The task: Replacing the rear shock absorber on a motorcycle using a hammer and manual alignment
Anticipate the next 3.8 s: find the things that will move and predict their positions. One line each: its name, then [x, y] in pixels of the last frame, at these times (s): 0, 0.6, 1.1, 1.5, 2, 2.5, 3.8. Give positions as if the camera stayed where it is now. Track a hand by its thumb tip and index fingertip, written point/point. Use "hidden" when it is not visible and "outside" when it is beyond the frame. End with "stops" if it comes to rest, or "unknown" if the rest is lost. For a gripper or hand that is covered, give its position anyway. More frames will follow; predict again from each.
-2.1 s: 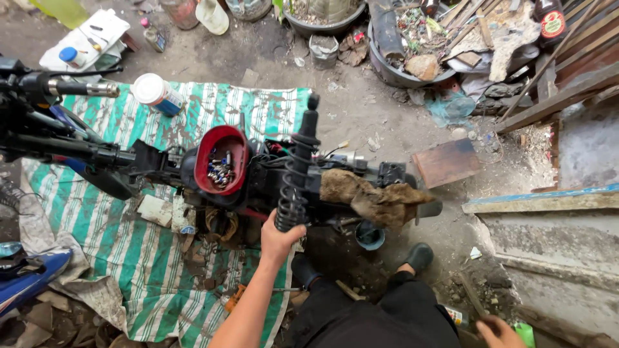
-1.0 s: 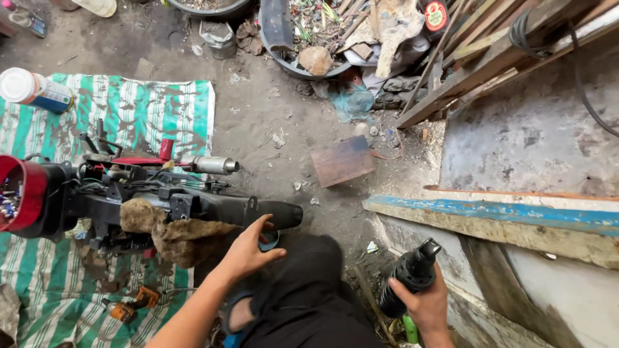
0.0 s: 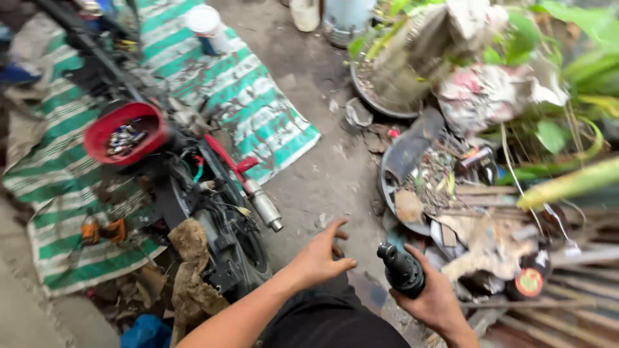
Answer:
black coil-spring shock absorber: [402, 270] [348, 167] [335, 125] [317, 161] [299, 166] [302, 179] [296, 154]
left hand: [358, 262]/[350, 220] [355, 171]/[334, 147] [344, 105]/[316, 108] [311, 150]/[300, 149] [291, 186]/[293, 184] [317, 209]/[307, 210] [291, 185]/[280, 182]
right hand: [393, 293]/[404, 246] [374, 176]/[338, 146] [354, 120]/[306, 120] [332, 152]/[286, 162] [275, 126]/[274, 124] [265, 144]/[270, 154] [312, 111]/[299, 121]

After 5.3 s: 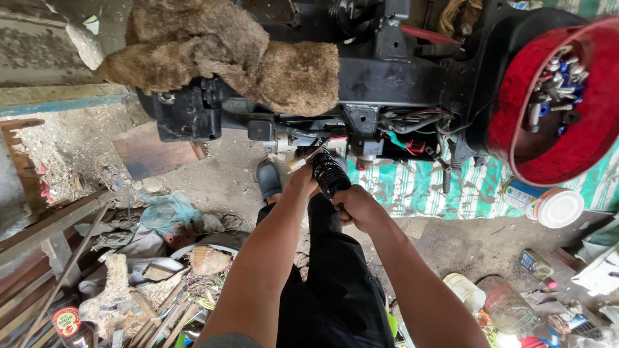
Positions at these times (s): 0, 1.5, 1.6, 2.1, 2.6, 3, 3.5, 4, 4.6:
black coil-spring shock absorber: [330, 176] [344, 158] [346, 156] [349, 155] [360, 147] [349, 135] [347, 126] [352, 114] [345, 111]
left hand: [325, 148]/[320, 151] [328, 129]/[327, 127] [329, 124]/[328, 121] [326, 123]/[327, 120] [323, 137]/[322, 131] [290, 136]/[288, 121] [301, 128]/[300, 112] [301, 122]/[300, 106] [299, 122]/[297, 105]
right hand: [334, 198]/[335, 204] [340, 177]/[346, 184] [342, 176]/[349, 187] [324, 166]/[341, 179] [330, 151]/[342, 141] [347, 143]/[341, 140] [324, 140]/[336, 124] [325, 125]/[338, 116] [319, 124]/[339, 115]

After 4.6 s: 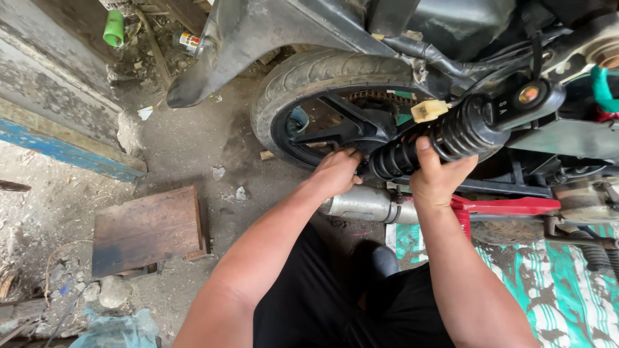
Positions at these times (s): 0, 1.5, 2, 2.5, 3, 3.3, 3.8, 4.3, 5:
right hand: [421, 134]/[454, 118] [417, 139]/[460, 123] [413, 137]/[439, 121] [416, 126]/[441, 117] [421, 120]/[454, 112] [412, 137]/[445, 124] [414, 136]/[449, 121] [418, 136]/[453, 121] [414, 137]/[451, 127]

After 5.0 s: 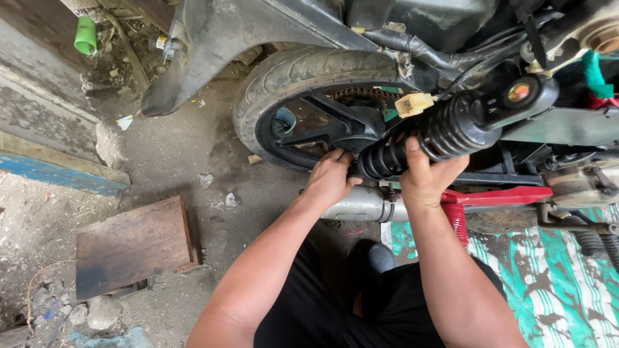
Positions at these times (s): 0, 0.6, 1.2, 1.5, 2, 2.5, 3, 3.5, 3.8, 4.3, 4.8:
black coil-spring shock absorber: [437, 135] [442, 128] [437, 131] [438, 127] [445, 131] [442, 138] [444, 145] [449, 149] [443, 147] [443, 147] [452, 145]
left hand: [358, 181]/[352, 159] [352, 183]/[352, 157] [340, 177]/[347, 153] [347, 187]/[346, 168] [353, 180]/[349, 168] stops
right hand: [402, 132]/[440, 120] [412, 124]/[447, 108] [436, 153]/[439, 116] [416, 140]/[416, 115] [409, 140]/[420, 118] [404, 143]/[417, 122] [404, 145]/[414, 131] [412, 151]/[422, 133] [411, 152]/[420, 135] [408, 152]/[414, 138] [415, 151]/[425, 127]

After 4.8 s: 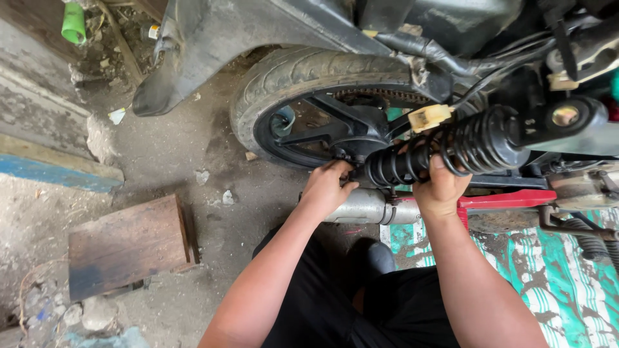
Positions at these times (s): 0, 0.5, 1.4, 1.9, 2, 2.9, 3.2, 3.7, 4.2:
black coil-spring shock absorber: [459, 148] [441, 144] [459, 135] [458, 135] [454, 136] [428, 146] [423, 149] [426, 139] [425, 140]
left hand: [355, 185]/[351, 171] [353, 189]/[349, 169] [355, 186]/[351, 160] [355, 187]/[355, 157] [356, 185]/[354, 158] [362, 186]/[351, 163] [357, 178]/[348, 167] [361, 180]/[349, 158] [347, 187]/[353, 158]
right hand: [423, 156]/[434, 130] [421, 151]/[435, 130] [401, 187]/[426, 142] [397, 205]/[407, 186] [396, 205]/[406, 189] [355, 192]/[374, 184] [357, 182]/[373, 171] [352, 181]/[372, 159] [375, 224]/[384, 220]

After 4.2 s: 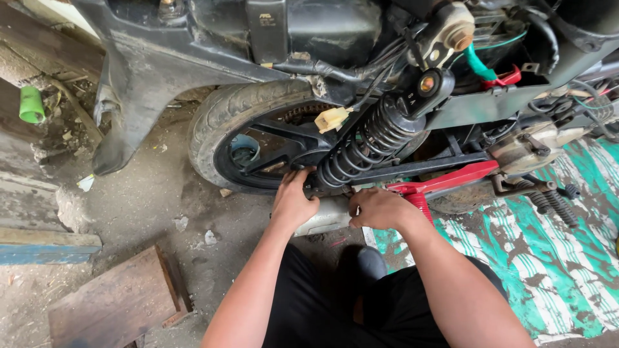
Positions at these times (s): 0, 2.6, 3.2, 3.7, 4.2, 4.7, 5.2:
black coil-spring shock absorber: [372, 138] [393, 141] stops
wooden-handled claw hammer: [226, 192] [228, 211] [180, 292] [209, 290] [331, 273] [359, 229] [350, 228]
left hand: [315, 197]/[314, 168] [235, 232]/[232, 234] [240, 337]/[242, 321] [237, 335]/[243, 289] [340, 266]/[351, 271] [300, 270]/[304, 270] [297, 291]/[300, 292]
right hand: [347, 224]/[355, 219] [367, 277]/[381, 269] [258, 297]/[255, 268] [232, 289]/[224, 273] [358, 287]/[358, 265] [365, 228]/[378, 228] [359, 224]/[381, 226]

